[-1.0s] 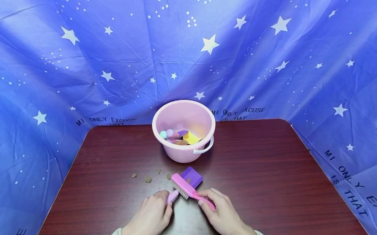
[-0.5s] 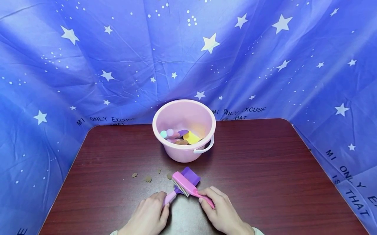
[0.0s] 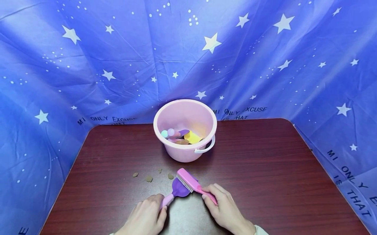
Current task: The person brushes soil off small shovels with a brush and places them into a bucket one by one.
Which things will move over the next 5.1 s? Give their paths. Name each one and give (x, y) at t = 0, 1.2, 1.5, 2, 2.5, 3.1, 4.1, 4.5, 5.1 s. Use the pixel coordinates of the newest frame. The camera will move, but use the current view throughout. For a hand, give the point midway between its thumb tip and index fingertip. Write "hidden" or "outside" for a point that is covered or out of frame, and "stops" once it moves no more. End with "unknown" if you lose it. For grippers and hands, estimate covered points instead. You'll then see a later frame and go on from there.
pink scrub brush: (195, 185) (189, 190) (187, 192) (189, 190) (194, 184) (202, 180) (207, 180) (201, 186) (192, 196)
right hand: (207, 194) (200, 198) (198, 202) (201, 199) (206, 194) (212, 188) (220, 186) (214, 195) (205, 205)

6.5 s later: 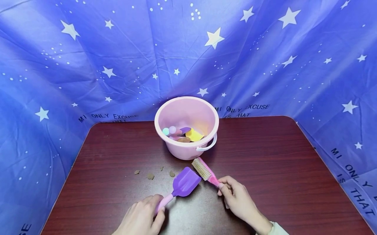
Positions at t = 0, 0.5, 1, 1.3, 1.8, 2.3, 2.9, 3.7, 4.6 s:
purple toy shovel with pink handle: (181, 187) (182, 182) (183, 183) (183, 184) (183, 185) (180, 187) (175, 184) (161, 174) (137, 152)
pink scrub brush: (209, 176) (205, 184) (198, 192) (202, 188) (207, 179) (214, 175) (223, 173) (235, 167) (247, 165)
left hand: (167, 209) (167, 204) (169, 205) (169, 207) (167, 209) (165, 209) (160, 205) (145, 197) (120, 177)
right hand: (223, 186) (217, 192) (211, 199) (214, 195) (221, 189) (229, 185) (236, 181) (249, 176) (257, 174)

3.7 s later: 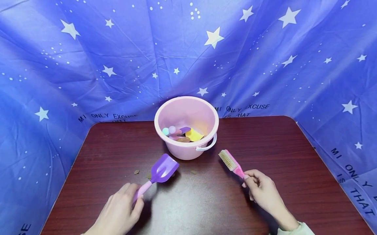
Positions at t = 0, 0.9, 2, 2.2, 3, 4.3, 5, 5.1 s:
purple toy shovel with pink handle: (160, 174) (136, 151) (156, 127) (163, 127) (186, 127) (192, 133) stops
pink scrub brush: (234, 167) (247, 165) (249, 162) stops
left hand: (145, 197) (120, 177) (139, 148) (146, 146) (170, 140) (190, 135) stops
right hand: (249, 176) (256, 174) (259, 172) (258, 172) (257, 170) stops

